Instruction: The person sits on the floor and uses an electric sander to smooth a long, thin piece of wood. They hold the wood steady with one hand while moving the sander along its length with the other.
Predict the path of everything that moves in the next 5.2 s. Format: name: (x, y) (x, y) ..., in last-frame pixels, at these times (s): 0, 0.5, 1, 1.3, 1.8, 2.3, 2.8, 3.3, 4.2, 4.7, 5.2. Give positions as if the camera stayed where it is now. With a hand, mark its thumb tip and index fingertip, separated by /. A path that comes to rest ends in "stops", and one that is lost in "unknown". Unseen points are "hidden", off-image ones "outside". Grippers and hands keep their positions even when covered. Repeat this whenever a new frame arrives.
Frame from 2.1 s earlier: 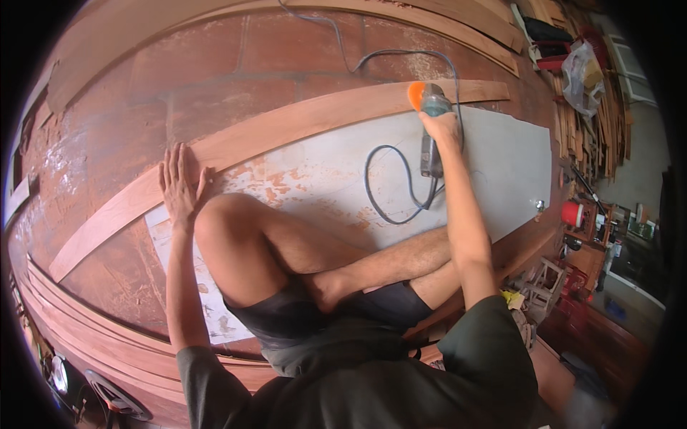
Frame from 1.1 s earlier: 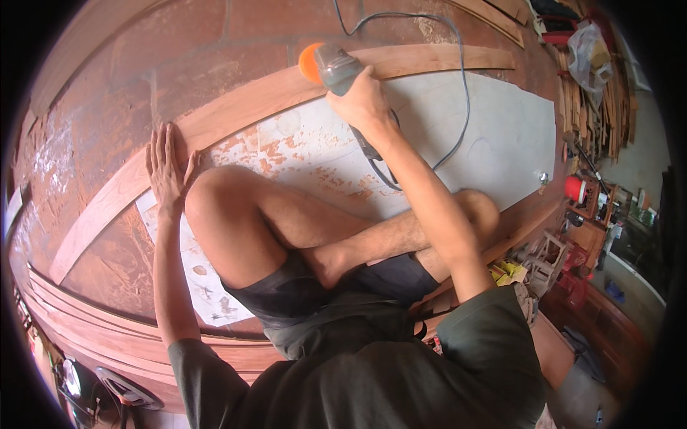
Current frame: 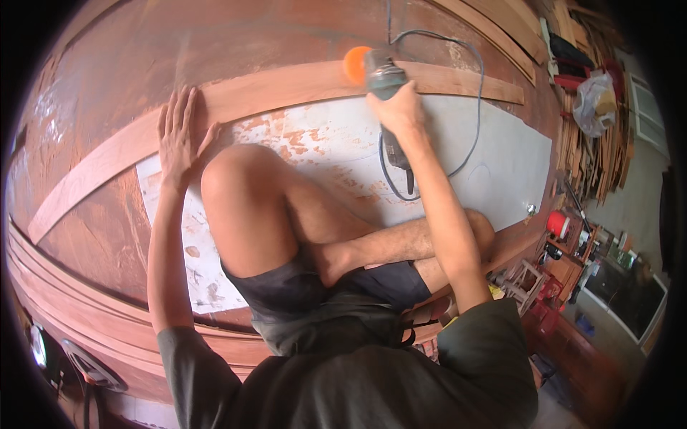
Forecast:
electric sander with orange disc: (389, 97) (391, 103) (395, 114) (359, 114) (425, 113) (434, 113) (379, 99) (390, 98) (327, 90) (348, 93) (373, 96)
long thin wooden plank: (275, 89) (274, 88) (273, 87) (275, 86) (308, 82) (296, 82) (284, 82) (268, 89) (261, 91) stops
right hand: (371, 96)/(406, 86) (372, 101)/(406, 93) (375, 115)/(409, 106) (346, 119)/(384, 107) (409, 108)/(442, 108) (422, 108)/(450, 107) (368, 104)/(406, 93) (374, 95)/(409, 91) (316, 98)/(349, 82) (332, 97)/(368, 86) (353, 95)/(391, 88)

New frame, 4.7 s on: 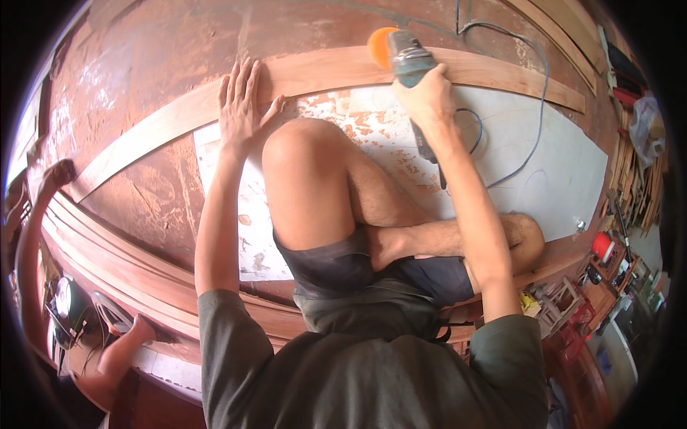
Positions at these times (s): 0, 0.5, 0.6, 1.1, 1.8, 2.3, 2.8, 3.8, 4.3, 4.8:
electric sander with orange disc: (414, 79) (439, 86) (416, 84) (462, 95) (507, 119) (488, 114) (493, 113) (455, 101) (427, 88) (464, 90)
long thin wooden plank: (322, 70) (325, 69) (325, 69) (326, 70) (403, 67) (364, 68) (356, 69) (343, 69) (330, 71) (326, 72)
right hand: (399, 82)/(434, 75) (420, 82)/(457, 79) (400, 85)/(437, 76) (449, 96)/(472, 88) (493, 110)/(496, 108) (475, 110)/(499, 108) (477, 106)/(508, 108) (442, 103)/(476, 99) (414, 90)/(451, 83) (447, 87)/(484, 87)

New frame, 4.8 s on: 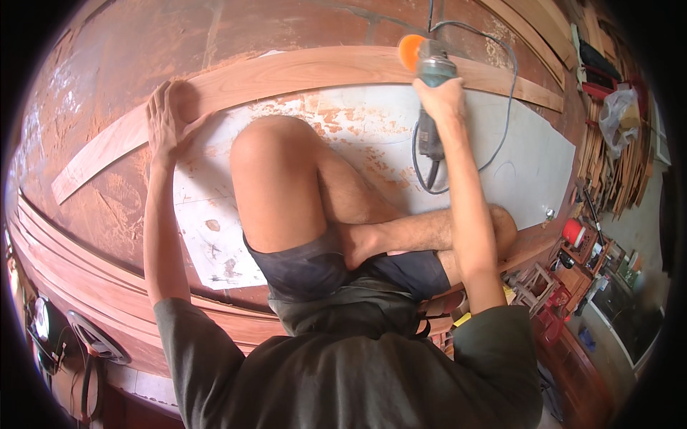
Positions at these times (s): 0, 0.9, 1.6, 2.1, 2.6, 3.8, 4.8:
electric sander with orange disc: (434, 86) (384, 78) (373, 89) (415, 90) (384, 91) (409, 80) (469, 110)
long thin wooden plank: (294, 70) (294, 69) (295, 69) (295, 69) (293, 67) (280, 73) (310, 65)
right hand: (417, 82)/(454, 82) (372, 81)/(407, 73) (362, 97)/(401, 85) (398, 90)/(440, 83) (375, 100)/(409, 85) (388, 80)/(429, 75) (458, 99)/(458, 100)

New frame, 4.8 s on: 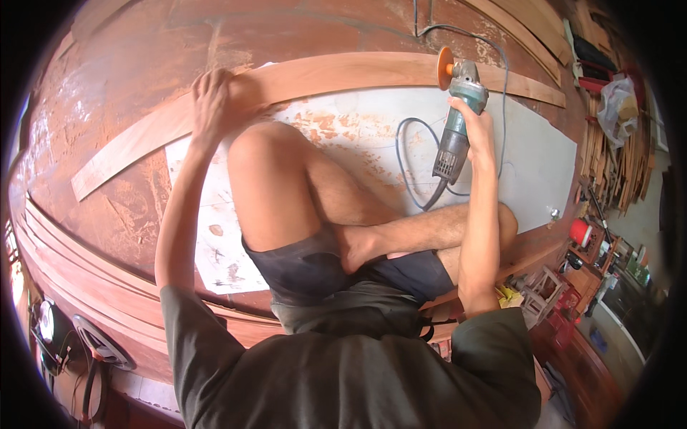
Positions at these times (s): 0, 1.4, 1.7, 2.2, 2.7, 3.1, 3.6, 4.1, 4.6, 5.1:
electric sander with orange disc: (462, 112) (441, 95) (404, 91) (397, 94) (423, 84) (405, 81) (388, 74) (405, 76) (400, 74) (390, 79)
long thin wooden plank: (306, 76) (303, 73) (300, 71) (298, 71) (291, 72) (298, 70) (298, 71) (296, 71) (282, 74) (281, 73)
left hand: (265, 105)/(231, 71) (220, 110)/(194, 77) (217, 111)/(188, 79) stops
right hand: (450, 102)/(450, 103) (424, 90)/(448, 94) (390, 94)/(425, 88) (381, 95)/(421, 87) (406, 83)/(434, 85) (389, 82)/(423, 74) (377, 75)/(405, 70) (385, 74)/(425, 69) (383, 77)/(421, 69) (373, 86)/(407, 71)

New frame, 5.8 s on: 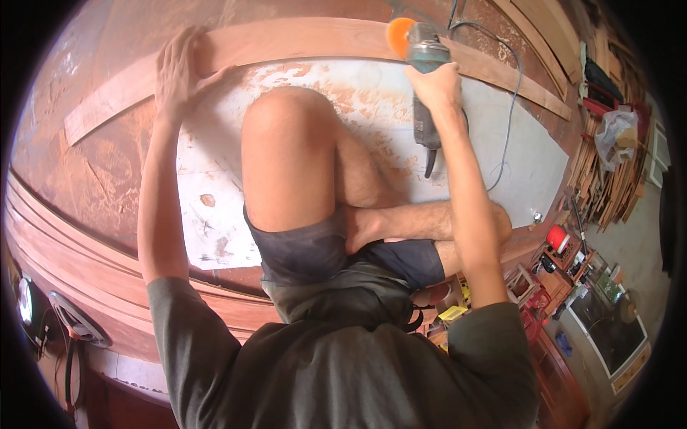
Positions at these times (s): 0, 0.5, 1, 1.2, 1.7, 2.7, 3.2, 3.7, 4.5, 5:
electric sander with orange disc: (427, 71) (422, 76) (398, 73) (435, 85) (404, 78) (435, 88) (434, 88) (371, 47) (389, 60) (422, 74)
long thin wooden plank: (298, 38) (306, 36) (311, 34) (310, 35) (327, 36) (322, 35) (315, 36) (308, 39) (296, 37) (299, 37)
right hand: (410, 68)/(447, 70) (404, 77)/(443, 73) (384, 79)/(423, 71) (417, 83)/(455, 85) (390, 87)/(424, 79) (418, 86)/(454, 89) (419, 86)/(454, 87) (359, 56)/(403, 40) (373, 64)/(397, 56) (408, 79)/(447, 79)

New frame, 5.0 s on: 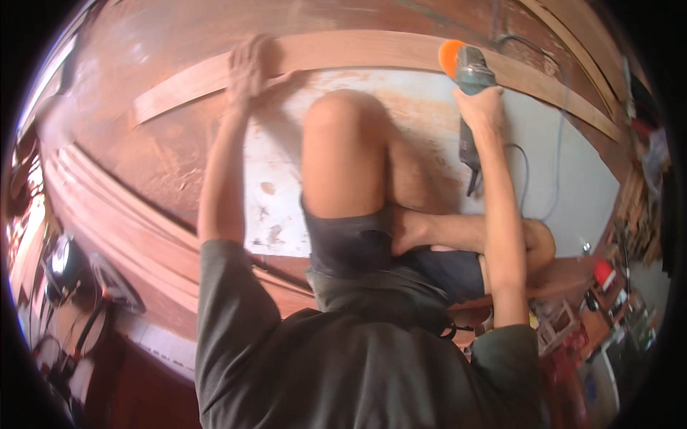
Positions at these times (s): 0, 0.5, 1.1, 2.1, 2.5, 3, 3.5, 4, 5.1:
electric sander with orange disc: (474, 90) (509, 111) (507, 104) (517, 110) (533, 118) (532, 112) (525, 96) (508, 88) (515, 104)
long thin wooden plank: (360, 49) (348, 50) (387, 61) (436, 61) (443, 62) (440, 62) (434, 61) (423, 60) hidden
left hand: (297, 70)/(268, 34) (166, 82)/(144, 94) (153, 111)/(143, 123) (259, 77)/(219, 83) (261, 73)/(223, 80) stops
right hand: (461, 94)/(497, 96) (494, 101)/(519, 106) (495, 98)/(517, 102) (504, 106)/(532, 112) (522, 112)/(548, 122) (522, 104)/(549, 116) (509, 90)/(537, 100) (495, 86)/(524, 91) (503, 97)/(534, 104)

